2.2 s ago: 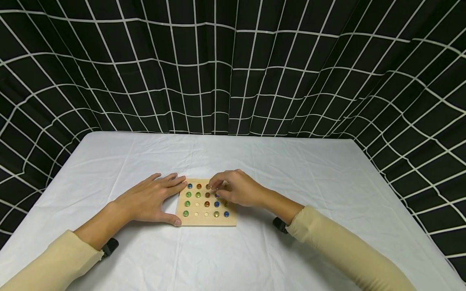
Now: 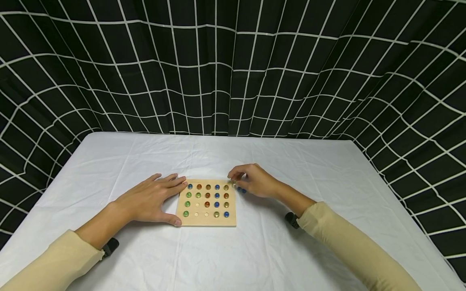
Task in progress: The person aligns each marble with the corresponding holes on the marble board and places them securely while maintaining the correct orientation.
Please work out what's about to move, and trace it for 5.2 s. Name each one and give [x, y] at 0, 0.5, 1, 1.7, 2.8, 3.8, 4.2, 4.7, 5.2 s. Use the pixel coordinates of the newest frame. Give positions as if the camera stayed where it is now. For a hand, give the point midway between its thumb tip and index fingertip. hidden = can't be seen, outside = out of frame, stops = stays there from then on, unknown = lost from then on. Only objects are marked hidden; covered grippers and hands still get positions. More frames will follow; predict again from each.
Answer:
pale amber glass marble: [233, 182] [220, 193] [208, 205] [206, 213] stops
blue glass marble: [244, 191] [244, 191] [244, 191] [244, 191] [244, 191] [244, 191] [244, 189] [238, 185] [220, 189]
right hand: [236, 182] [222, 194] [211, 206] [208, 213] [235, 184] [246, 188] [246, 188] [240, 184] [223, 188]

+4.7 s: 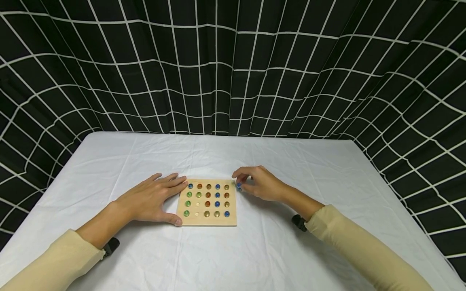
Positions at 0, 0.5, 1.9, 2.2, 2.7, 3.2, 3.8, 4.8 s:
blue glass marble: [238, 185] [221, 188] [196, 211] stops
right hand: [241, 183] [223, 188] [197, 211] [199, 207] [222, 182] [241, 178] [244, 185] [242, 185]

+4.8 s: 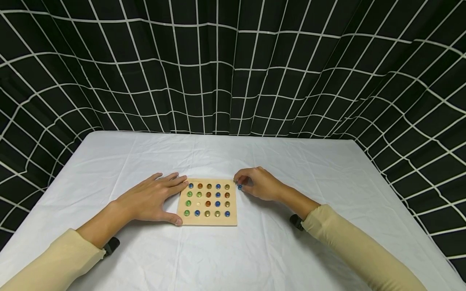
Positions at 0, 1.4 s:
blue glass marble: [240, 187] [210, 194]
right hand: [242, 185] [211, 192]

